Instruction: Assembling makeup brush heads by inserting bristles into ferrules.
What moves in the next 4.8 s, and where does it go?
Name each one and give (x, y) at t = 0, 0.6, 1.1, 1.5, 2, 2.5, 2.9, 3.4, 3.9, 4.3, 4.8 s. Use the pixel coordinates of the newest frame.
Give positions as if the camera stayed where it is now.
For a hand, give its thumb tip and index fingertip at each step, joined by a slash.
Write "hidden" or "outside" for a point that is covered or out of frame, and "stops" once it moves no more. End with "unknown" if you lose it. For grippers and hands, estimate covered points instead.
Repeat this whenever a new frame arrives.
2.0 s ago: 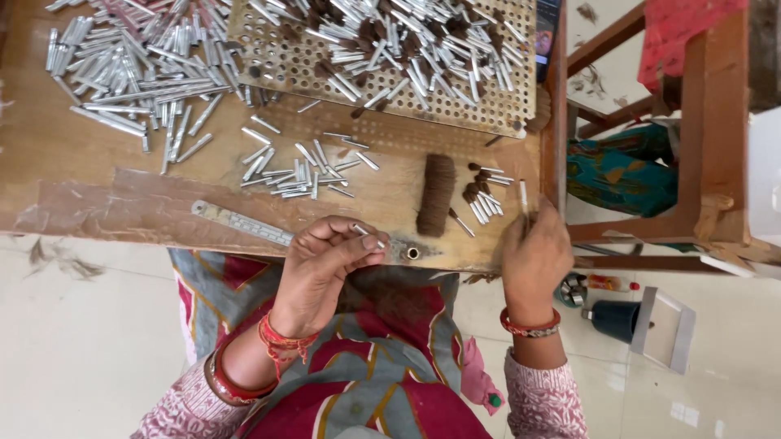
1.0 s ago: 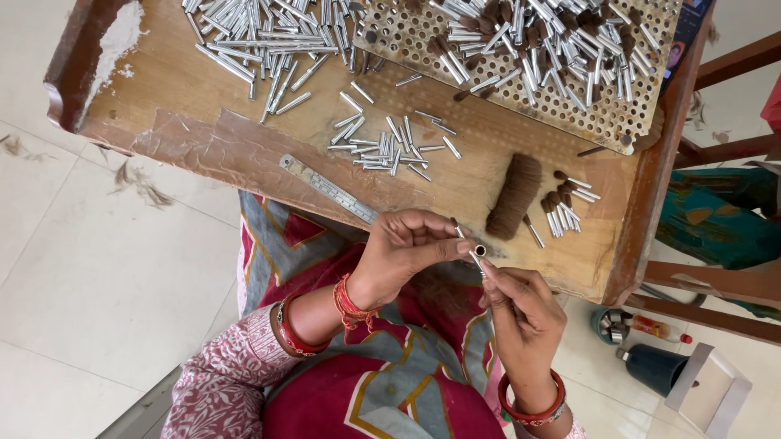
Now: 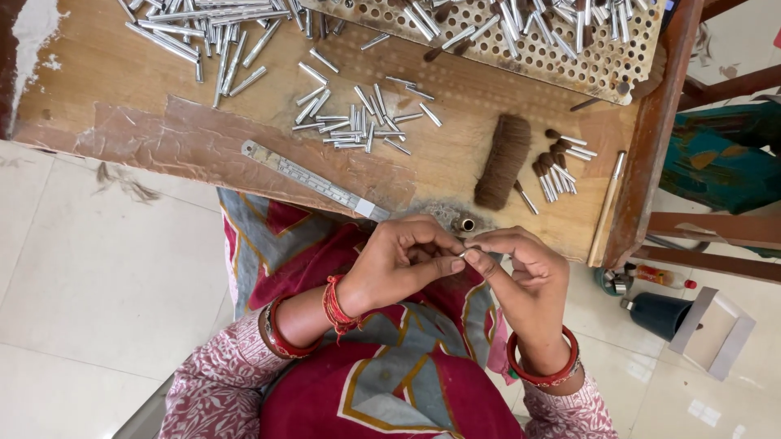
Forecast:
silver ferrule with brown bristles: (464, 254) (462, 248) (410, 246) (380, 234) (376, 232) (548, 191) (560, 184) stops
tuft of brown bristles: hidden hidden hidden hidden hidden hidden hidden hidden (510, 217) (499, 225) (496, 225)
left hand: (457, 266)/(458, 256) (450, 271)/(441, 245) (359, 244)/(369, 216) (337, 237)/(355, 205) (339, 240)/(355, 208) (432, 206)/(438, 168) (503, 184)/(534, 145) (505, 187)/(538, 133) (504, 198)/(550, 126) (507, 200)/(562, 135) (508, 187)/(528, 121)
right hand: (471, 259)/(475, 244) (461, 265)/(465, 253) (423, 255)/(424, 240) (404, 244)/(403, 228) (402, 244)/(397, 228) (548, 206)/(556, 190) (527, 242)/(509, 214) (534, 241)/(509, 214) (515, 229)/(513, 215) (509, 241)/(508, 230) (507, 241)/(505, 222)

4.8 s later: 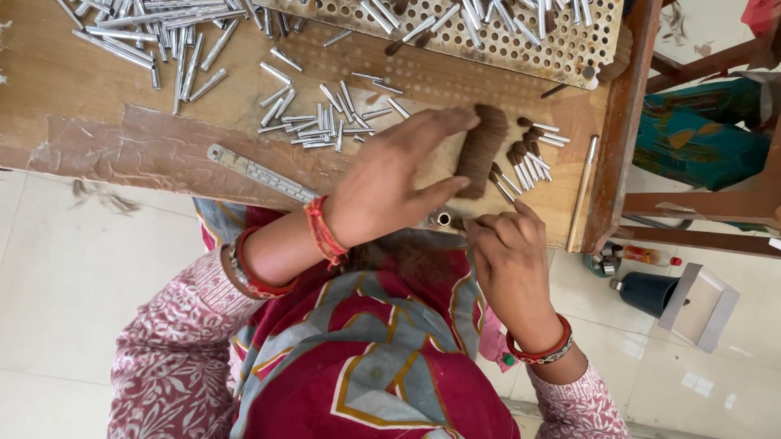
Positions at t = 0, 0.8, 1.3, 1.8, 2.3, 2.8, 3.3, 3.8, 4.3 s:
tuft of brown bristles: (459, 223) (462, 212) (466, 216) (468, 217) (461, 223) (459, 223) (445, 241) (444, 256) (448, 262)
left hand: (459, 188)/(469, 120) (457, 191)/(462, 164) (476, 185)/(509, 136) (472, 189)/(512, 138) (470, 188)/(508, 142) (468, 193)/(492, 139) (418, 253)/(418, 231) (432, 262)/(433, 256) (435, 265)/(434, 258)
right hand: (472, 238)/(467, 220) (466, 224)/(471, 206) (471, 226)/(474, 209) (472, 225)/(475, 209) (468, 231)/(471, 219) (470, 240)/(466, 218) (455, 253)/(453, 240) (452, 271)/(450, 259) (441, 285)/(454, 255)

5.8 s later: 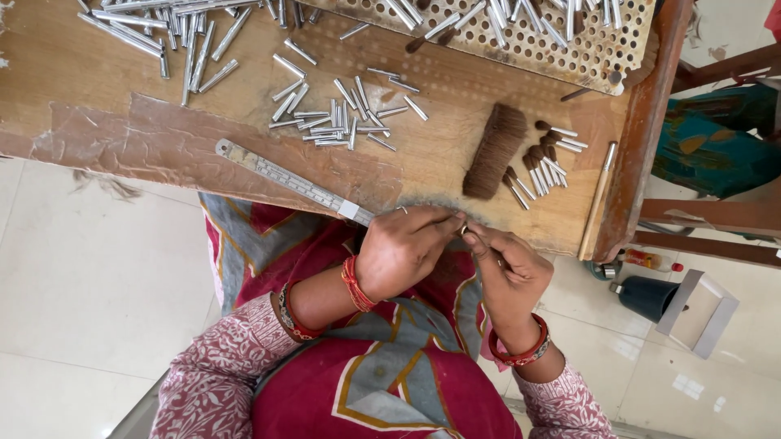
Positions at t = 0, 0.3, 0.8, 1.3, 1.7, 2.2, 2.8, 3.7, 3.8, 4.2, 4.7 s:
left hand: (447, 236)/(461, 218) (444, 240)/(461, 221) (444, 246)/(456, 190) (442, 241)/(460, 195) (398, 170)/(399, 160) (448, 241)/(442, 215) (461, 245)/(449, 215) (456, 235)/(452, 214) (453, 234)/(451, 214) (450, 235)/(451, 215) (455, 245)/(449, 220)
right hand: (472, 239)/(476, 226) (467, 249)/(478, 222) (457, 262)/(471, 227) (458, 242)/(464, 224) (464, 231)/(466, 217) (465, 233)/(463, 211) (469, 237)/(470, 212) (463, 236)/(462, 214) (467, 237)/(466, 213) (461, 237)/(465, 208) (476, 228)/(475, 217)

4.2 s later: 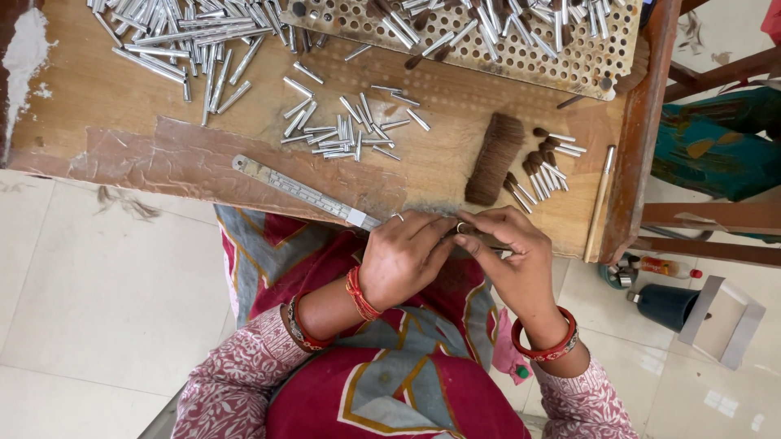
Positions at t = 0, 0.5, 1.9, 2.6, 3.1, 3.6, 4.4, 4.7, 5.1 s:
tuft of brown bristles: (465, 227) (476, 224) (458, 268) (458, 261) (463, 260) (465, 272) (458, 262) (462, 267) (475, 272)
silver ferrule: hidden hidden hidden hidden (449, 222) (458, 268) (451, 257) (455, 260) (459, 263)
left hand: (450, 241)/(450, 222) (454, 250)/(447, 226) (446, 268)/(446, 270) (401, 192)/(404, 185) (433, 232)/(453, 201) (442, 253)/(447, 249) (437, 246)/(436, 242) (439, 251)/(438, 244) (442, 256)/(439, 248)
right hand: (460, 243)/(463, 214) (475, 233)/(473, 223) (455, 283)/(457, 251) (467, 268)/(464, 254) (472, 268)/(471, 253) (472, 273)/(476, 265) (461, 267)/(466, 252) (461, 275)/(462, 252) (452, 278)/(475, 228)

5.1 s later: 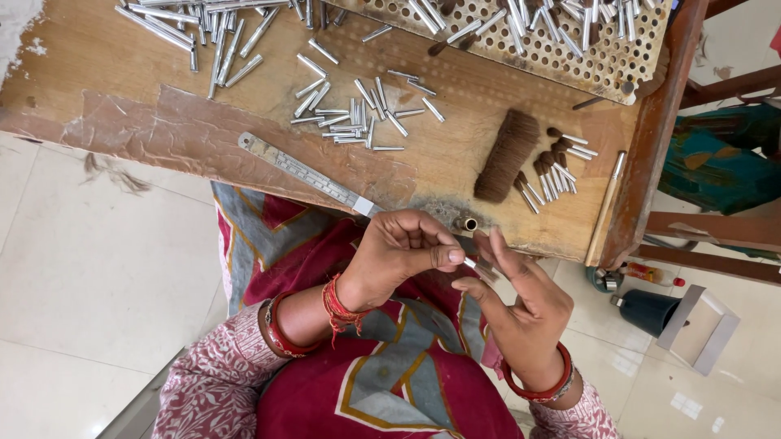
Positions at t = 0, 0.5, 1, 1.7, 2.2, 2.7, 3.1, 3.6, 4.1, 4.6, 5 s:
wooden stick with metal tip: (607, 207) (607, 207) (607, 207) (607, 207) (609, 188) (487, 256) (476, 250) (541, 233) (613, 208) stops
tuft of brown bristles: (486, 273) (484, 272) (485, 263) hidden hidden hidden (429, 193) (450, 187) (479, 232) (471, 232) (464, 233)
silver ferrule: (470, 262) (471, 263) (474, 256) (459, 254) (435, 208) (433, 200) (444, 212) (436, 196) (466, 240) (463, 249) (464, 250)
left hand: (453, 254)/(450, 246) (452, 255)/(452, 247) (450, 249)/(452, 241) (451, 260)/(461, 240) (431, 211)/(439, 205) (425, 203)/(428, 192) (437, 217)/(439, 206) (438, 211)/(442, 191) (459, 253)/(462, 236) (460, 261)/(456, 253) (458, 263)/(461, 250)
right hand: (463, 277)/(492, 229) (481, 279)/(487, 255) (467, 288)/(501, 251) (471, 265)/(484, 255) (603, 196)/(625, 182) (482, 259)/(478, 234) (473, 257)/(470, 234) (543, 250)/(539, 214) (486, 246)/(491, 229) (471, 252)/(473, 240) (476, 249)/(477, 239)

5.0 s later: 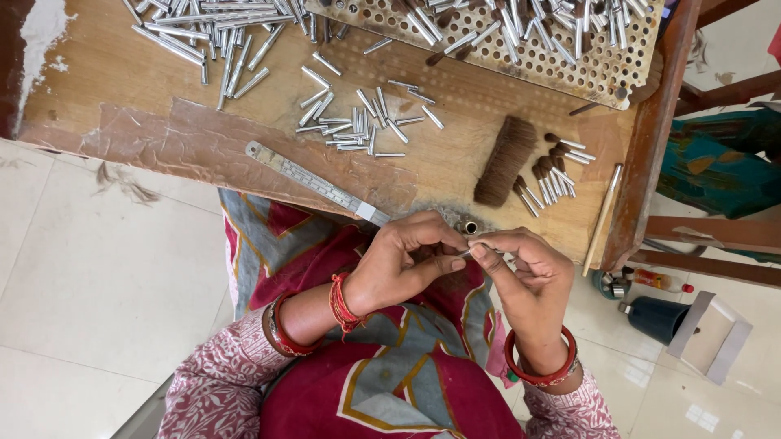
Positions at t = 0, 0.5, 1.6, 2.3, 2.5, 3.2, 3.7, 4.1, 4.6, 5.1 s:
tuft of brown bristles: (466, 235) (458, 235) (385, 223) hidden hidden hidden hidden hidden hidden hidden
silver ferrule: (466, 252) (450, 249) (397, 230) (556, 188) (558, 189) hidden hidden hidden hidden hidden
left hand: (460, 265)/(463, 252) (430, 278)/(444, 259) (340, 235)/(355, 204) (435, 207)/(445, 169) (507, 171)/(536, 121) (509, 182)/(545, 139) (501, 200)/(550, 129) (506, 201)/(549, 132) (520, 188)/(533, 114) (495, 178)/(503, 141)
right hand: (478, 252)/(479, 241) (453, 260)/(453, 254) (404, 242)/(400, 226) (553, 205)/(562, 188) (572, 212)/(573, 193) (531, 238)/(513, 215) (512, 228)/(515, 216) (508, 232)/(508, 222) (504, 234)/(506, 215) (503, 238)/(507, 223)

